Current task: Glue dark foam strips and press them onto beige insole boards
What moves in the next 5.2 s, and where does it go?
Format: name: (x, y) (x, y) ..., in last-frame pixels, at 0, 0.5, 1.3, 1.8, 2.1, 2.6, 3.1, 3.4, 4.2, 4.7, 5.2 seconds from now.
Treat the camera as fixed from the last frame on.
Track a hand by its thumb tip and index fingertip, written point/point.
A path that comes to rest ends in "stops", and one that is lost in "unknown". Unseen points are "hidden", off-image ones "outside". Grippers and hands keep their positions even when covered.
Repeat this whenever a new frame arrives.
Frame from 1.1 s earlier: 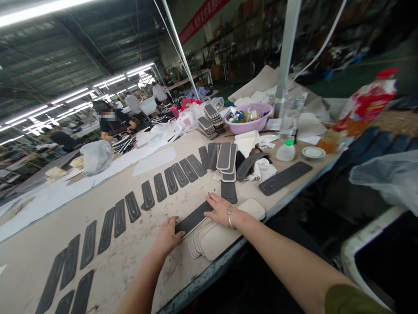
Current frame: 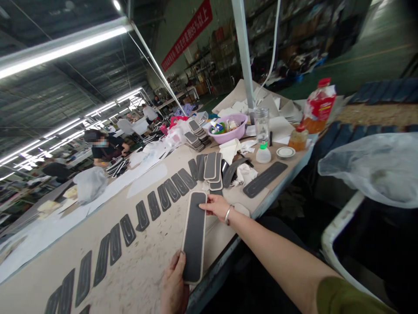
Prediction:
beige insole board with dark foam strip: (195, 237) (200, 239) (196, 235) (196, 235) (197, 231) (205, 232) (184, 172) (211, 162) stops
beige insole board: hidden hidden hidden hidden hidden hidden hidden hidden (214, 225) (188, 230) (179, 240)
left hand: (186, 252)/(187, 248) (191, 255)/(194, 251) (189, 237)/(192, 235) (188, 237)/(191, 233) (191, 239)/(194, 232) (205, 253)/(204, 251) (188, 167)/(185, 166) (204, 168)/(200, 167) (204, 246)/(200, 226) (181, 242)/(180, 231) (204, 219)/(205, 215)
right hand: (198, 207)/(201, 203) (199, 207)/(202, 204) (194, 234)/(194, 226) (193, 234)/(192, 227) (193, 233)/(193, 224) (211, 189)/(209, 196) (209, 201)/(210, 208) (217, 198)/(216, 199) (219, 200)/(218, 198) (229, 187)/(231, 186) (231, 185)/(232, 185)

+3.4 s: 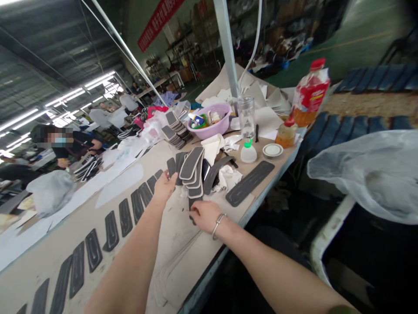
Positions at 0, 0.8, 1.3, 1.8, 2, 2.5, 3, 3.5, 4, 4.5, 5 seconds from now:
beige insole board: hidden (186, 253) (159, 254) (142, 276) stops
dark foam strip: (214, 172) (214, 172) (214, 173) (215, 173) (214, 172) (190, 200) (165, 223) (149, 246) (156, 251) (165, 250) (168, 249)
left hand: (177, 175)/(173, 173) (174, 282)/(171, 252) (151, 271)/(151, 254) (174, 246)/(177, 239) (179, 247)/(182, 242) (176, 237)/(177, 227) (117, 268)/(119, 266) (82, 311)/(85, 305) (106, 295)/(107, 290) (125, 286)/(123, 286) (129, 286)/(127, 286)
right hand: (192, 214)/(192, 214) (196, 215)/(196, 211) (209, 196)/(211, 194) (212, 194)/(213, 193) (210, 194)/(210, 194) (185, 220)/(192, 216) (175, 217)/(182, 214) (172, 218)/(174, 211) (175, 224)/(176, 221) (180, 224)/(181, 221) (179, 226)/(183, 223)

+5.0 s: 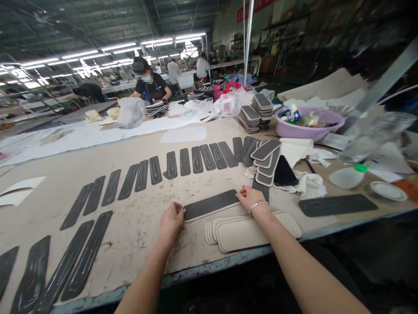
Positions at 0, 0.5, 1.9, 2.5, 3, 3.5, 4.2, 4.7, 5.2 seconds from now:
beige insole board: (212, 212) (212, 212) (212, 212) (212, 212) (212, 212) (212, 212) (212, 212) (221, 214) (256, 182)
dark foam strip: (210, 205) (211, 205) (210, 205) (209, 206) (210, 205) (220, 201) (212, 205) (219, 206) (254, 173)
left hand: (184, 210)/(181, 209) (185, 210)/(182, 209) (194, 221)/(197, 218) (186, 211)/(185, 206) (187, 207)/(188, 207) (213, 209)/(211, 195) (195, 224)/(193, 207) (195, 210)/(192, 202) (232, 166)/(224, 165)
right hand: (239, 195)/(241, 195) (239, 195)/(240, 194) (219, 211)/(216, 196) (225, 209)/(229, 192) (225, 209)/(229, 192) (225, 209)/(229, 192) (227, 207)/(230, 191) (238, 203)/(237, 187) (259, 229)/(249, 215)

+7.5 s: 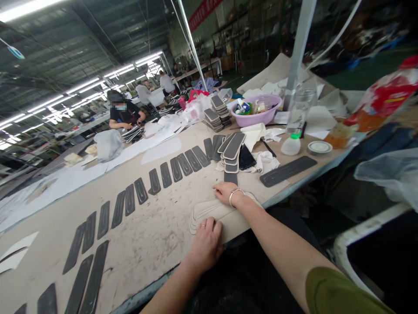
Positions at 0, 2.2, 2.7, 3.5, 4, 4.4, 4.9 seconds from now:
beige insole board: (214, 207) (184, 207) stops
dark foam strip: (95, 277) (95, 277) (95, 277) (89, 284) (132, 252) (171, 231) (180, 209)
stack of beige insole boards: (229, 222) (220, 221) (215, 222) stops
left hand: (221, 248)/(222, 229) (220, 248)/(207, 221) (153, 272)/(158, 263) outside (100, 278)/(99, 272) unknown

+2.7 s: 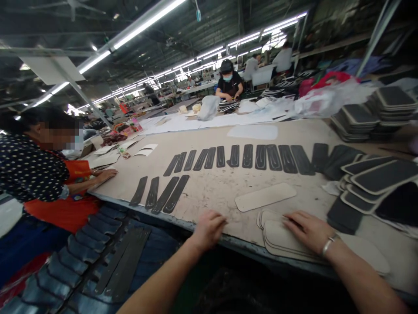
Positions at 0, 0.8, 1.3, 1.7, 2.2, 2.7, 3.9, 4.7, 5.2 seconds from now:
dark foam strip: (176, 194) (177, 192) (214, 198) (238, 205) (254, 195) (257, 198) stops
left hand: (225, 224)/(227, 221) (170, 212)/(169, 214) (207, 200)/(204, 195) unknown
right hand: (286, 222)/(283, 219) (287, 219)/(280, 214) (286, 206)/(282, 199) (290, 200)/(284, 199) (298, 186)/(300, 183) (291, 186)/(296, 186) (290, 188)/(294, 189) stops

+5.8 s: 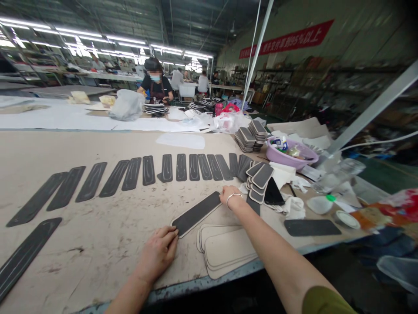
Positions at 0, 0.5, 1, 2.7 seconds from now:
beige insole board: (199, 220) (199, 220) (199, 220) (270, 218)
dark foam strip: (196, 214) (200, 210) (194, 215) (260, 206)
left hand: (177, 238)/(181, 235) (176, 239)/(180, 235) (176, 238)/(180, 235) (259, 212)/(246, 197)
right hand: (222, 195)/(223, 194) (180, 236)/(176, 215) (209, 198)/(213, 186) (298, 202)/(292, 198)

